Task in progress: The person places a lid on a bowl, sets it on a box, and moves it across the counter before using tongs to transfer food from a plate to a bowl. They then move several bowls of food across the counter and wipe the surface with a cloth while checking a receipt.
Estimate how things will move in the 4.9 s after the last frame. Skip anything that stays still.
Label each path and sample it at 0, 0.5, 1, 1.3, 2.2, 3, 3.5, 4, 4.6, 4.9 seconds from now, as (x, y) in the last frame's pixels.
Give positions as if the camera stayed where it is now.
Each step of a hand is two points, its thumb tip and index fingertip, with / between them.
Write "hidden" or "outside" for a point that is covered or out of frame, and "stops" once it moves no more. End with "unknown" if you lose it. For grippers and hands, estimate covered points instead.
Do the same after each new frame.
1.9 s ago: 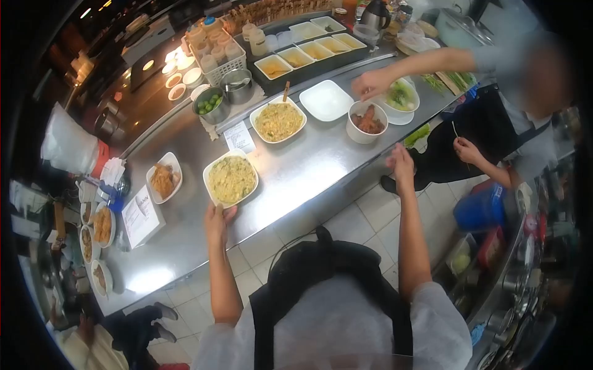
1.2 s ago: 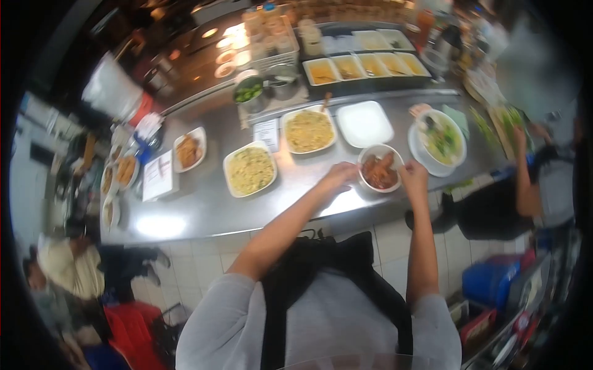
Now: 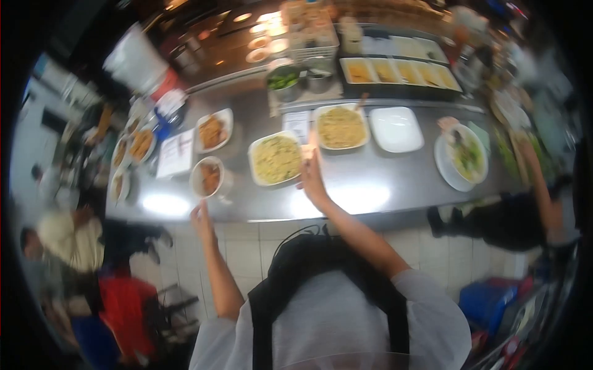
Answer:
white paper bowl of braised meat: (208, 178) (208, 178) (208, 178) (208, 178) (195, 202) (202, 201) (198, 198) (204, 203) (187, 188) (187, 188)
pink cloth: (448, 124) (448, 124) (452, 111) (476, 86) (209, 191) (210, 183) hidden hidden (224, 185) (227, 193)
left hand: (204, 202)/(202, 206) (291, 223)/(283, 217) (308, 261)/(303, 259) (269, 242)/(261, 240) (171, 199)/(174, 195) (178, 202)/(180, 200) (177, 204)/(179, 205) (180, 197)/(180, 194) (191, 208)/(181, 195) (225, 211)/(224, 199)
right hand: (300, 165)/(316, 150) (507, 133)/(508, 129) (461, 101)/(460, 103) (482, 73)/(474, 69) (187, 177)/(190, 177) (197, 180)/(200, 178) (196, 181)/(200, 179) (197, 182)/(200, 178) (229, 194)/(231, 193) (235, 201)/(238, 196)

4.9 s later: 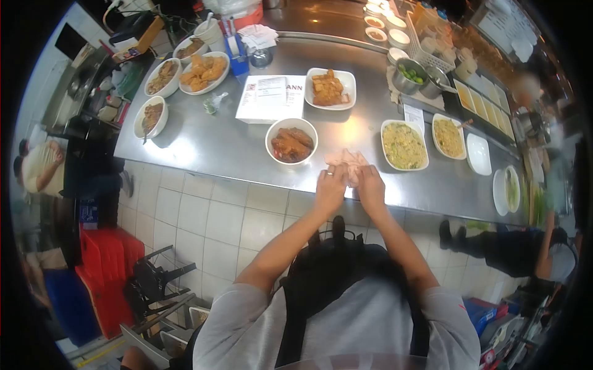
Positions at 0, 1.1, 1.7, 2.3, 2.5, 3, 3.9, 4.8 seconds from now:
white paper bowl of braised meat: (291, 142) (291, 142) (291, 142) (291, 142) (292, 144) (315, 152) (315, 142) (315, 142)
clear round plastic lid: hidden hidden (372, 232) (290, 138) (291, 139) (316, 149) (319, 142) (319, 142)
left hand: (341, 184)/(347, 170) (352, 213)/(356, 207) (369, 232)/(372, 228) (270, 128)/(266, 127) (273, 124)/(271, 125) (300, 115)/(299, 125) (227, 54)/(241, 64) (332, 101)/(339, 87)
right hand: (358, 176)/(362, 171) (381, 184)/(383, 183) (378, 223)/(376, 219) (300, 119)/(303, 121) (301, 115)/(304, 121) (321, 112)/(326, 122) (244, 99)/(250, 107) (311, 177)/(309, 175)

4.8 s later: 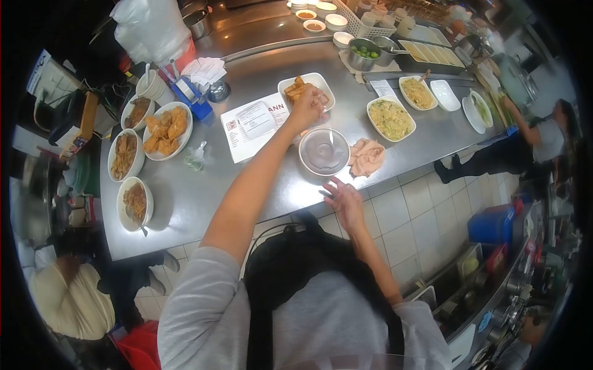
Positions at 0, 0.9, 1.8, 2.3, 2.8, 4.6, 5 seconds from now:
white paper bowl of braised meat: (324, 154) (340, 184) (249, 109) (242, 117) (243, 123) outside outside
clear round plastic lid: (324, 151) (340, 182) (249, 107) (241, 114) (242, 119) outside outside
white takeout box with receipt: (257, 126) (257, 126) (257, 126) (257, 126) (262, 135) (265, 5) (265, 5)
small plastic bag of limes: (196, 157) (196, 157) (199, 155) (256, 111) (248, 127) outside outside
left hand: (323, 107)/(322, 92) (317, 172)/(304, 158) (201, 157)/(182, 147) (250, 127)/(246, 110) (220, 124)/(229, 124) (240, 166)/(222, 160) (234, 167)/(233, 173)
right hand: (341, 185)/(336, 184) (355, 199)/(356, 202) (273, 91)/(270, 105) (299, 115)/(302, 119) (282, 126)/(284, 126) outside outside/(473, 2)

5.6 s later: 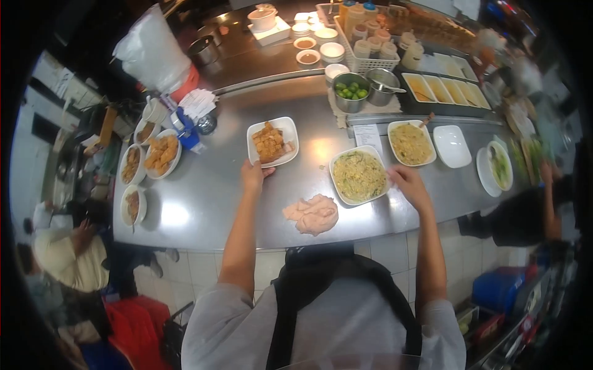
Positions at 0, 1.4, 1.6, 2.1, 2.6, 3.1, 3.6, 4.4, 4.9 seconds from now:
square white dish of fried pork: (272, 142) (233, 72) (233, 65) stops
square white dish of noodles with spoon: (411, 143) (412, 145) (415, 147) (303, 55) (269, 52) stops
square white dish of fried rice: (359, 176) (359, 176) (359, 176) (359, 176) (359, 176) (359, 176) (358, 174) (239, 110) (228, 100)
white dish of pale fried strips: hidden hidden hidden hidden (516, 164) (516, 164) (514, 168) (465, 95) (278, 88)
left hand: (258, 160)/(259, 157) (219, 84)/(223, 81) (221, 74)/(225, 73) (228, 99)/(229, 98) (285, 177)/(290, 170) (351, 196)/(350, 188) (350, 200)/(350, 189) (226, 125)/(231, 120) (239, 154)/(236, 145)
right hand: (389, 171)/(386, 172) (435, 157)/(431, 161) (438, 161)/(436, 166) (319, 55)/(318, 58) (285, 47)/(287, 43) (529, 187)/(526, 188) (505, 182)/(509, 182) (485, 120)/(481, 116) (297, 91)/(295, 93)

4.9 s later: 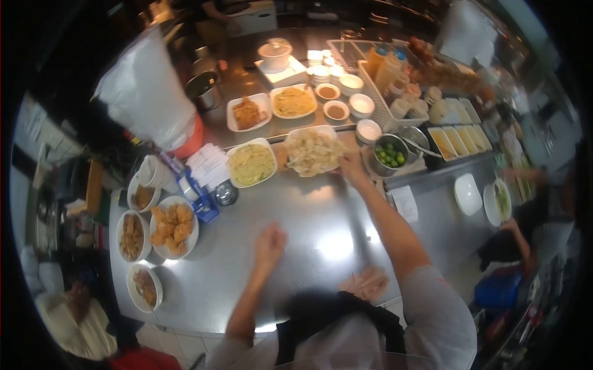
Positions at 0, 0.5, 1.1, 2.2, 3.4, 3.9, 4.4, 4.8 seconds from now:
bowl of vegetable soup on a saucer: (499, 202) (499, 202) (499, 202) (498, 185) (294, 207) stops
left hand: (282, 234)/(276, 224) (356, 283)/(353, 280) (499, 173)/(490, 172) (489, 160)/(483, 161) (250, 202)/(257, 198) (364, 289)/(365, 283) (372, 240)/(367, 234) (332, 163)/(328, 165)
right hand: (336, 157)/(331, 156) (369, 281)/(369, 276) (509, 221)/(503, 220) (520, 183)/(514, 175) (331, 186)/(332, 175) (373, 280)/(374, 276) (415, 153)/(418, 151) (436, 158)/(439, 153)

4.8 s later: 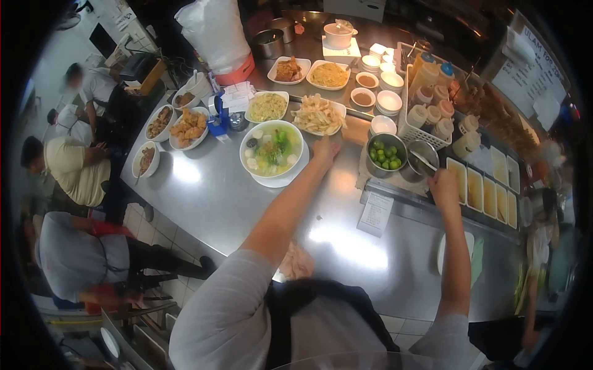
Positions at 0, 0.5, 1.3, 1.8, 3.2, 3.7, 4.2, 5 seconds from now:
metal tongs: hidden (418, 172) (316, 116) (335, 115) (325, 96) (333, 99) (350, 105) (333, 90)
left hand: (327, 135)/(327, 138) (335, 146)/(338, 145) (209, 209)/(209, 207) stops
right hand: (430, 180)/(437, 178) (424, 187)/(434, 185) (334, 134)/(337, 123) (344, 123)/(349, 117) (337, 100)/(338, 93) (346, 106)/(350, 101) (364, 113)/(365, 115) (337, 98)/(344, 95)

